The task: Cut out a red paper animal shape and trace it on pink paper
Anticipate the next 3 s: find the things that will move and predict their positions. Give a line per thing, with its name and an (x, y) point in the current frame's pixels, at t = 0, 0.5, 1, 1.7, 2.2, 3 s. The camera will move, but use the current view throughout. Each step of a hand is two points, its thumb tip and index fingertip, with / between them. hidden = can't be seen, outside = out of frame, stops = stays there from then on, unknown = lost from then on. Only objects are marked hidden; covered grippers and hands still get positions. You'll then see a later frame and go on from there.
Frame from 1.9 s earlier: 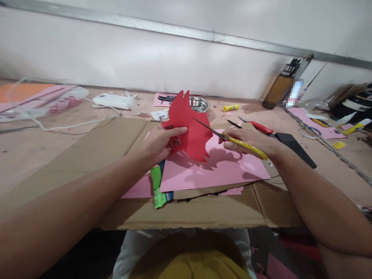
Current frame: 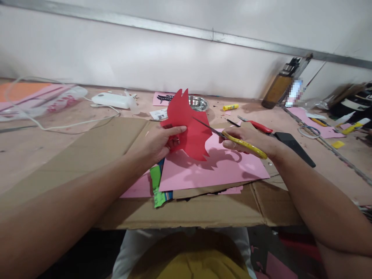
right hand: (222, 145)/(233, 148) (223, 144)/(227, 144) (222, 143)/(226, 145) (223, 141)/(228, 145) (221, 140)/(227, 144) (220, 139)/(226, 143)

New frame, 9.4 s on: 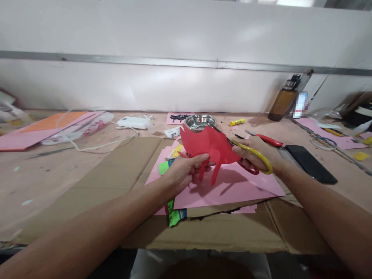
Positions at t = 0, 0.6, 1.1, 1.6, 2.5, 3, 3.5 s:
red paper animal cutout: (208, 147) (208, 147) (213, 152) (214, 151) (219, 141) (206, 142) (198, 142)
scissors with yellow and red handles: hidden hidden (247, 131) (256, 126) hidden hidden hidden
left hand: (212, 156)/(207, 157) (211, 156)/(206, 157) (211, 156)/(204, 157) (212, 154)/(200, 156) (207, 143)/(209, 135) (205, 144)/(201, 139) (198, 141)/(191, 136)

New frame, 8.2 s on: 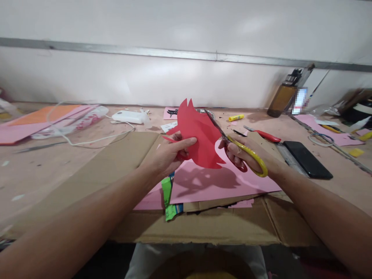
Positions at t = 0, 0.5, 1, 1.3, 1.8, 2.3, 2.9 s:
red paper animal cutout: (199, 136) (200, 138) (201, 138) (201, 139) (200, 140) (203, 154) (218, 147)
scissors with yellow and red handles: (231, 143) (232, 142) (232, 142) (232, 142) (234, 135) (238, 130) (241, 128)
left hand: (197, 140)/(184, 141) (199, 140)/(183, 148) (199, 140)/(181, 150) (200, 142)/(182, 149) (201, 141)/(185, 145) (207, 151)/(204, 159) (202, 141)/(204, 141)
right hand: (221, 147)/(227, 152) (224, 143)/(223, 150) (222, 142)/(223, 152) (222, 143)/(226, 153) (224, 141)/(231, 146) (225, 147)/(230, 131) (229, 141)/(233, 132)

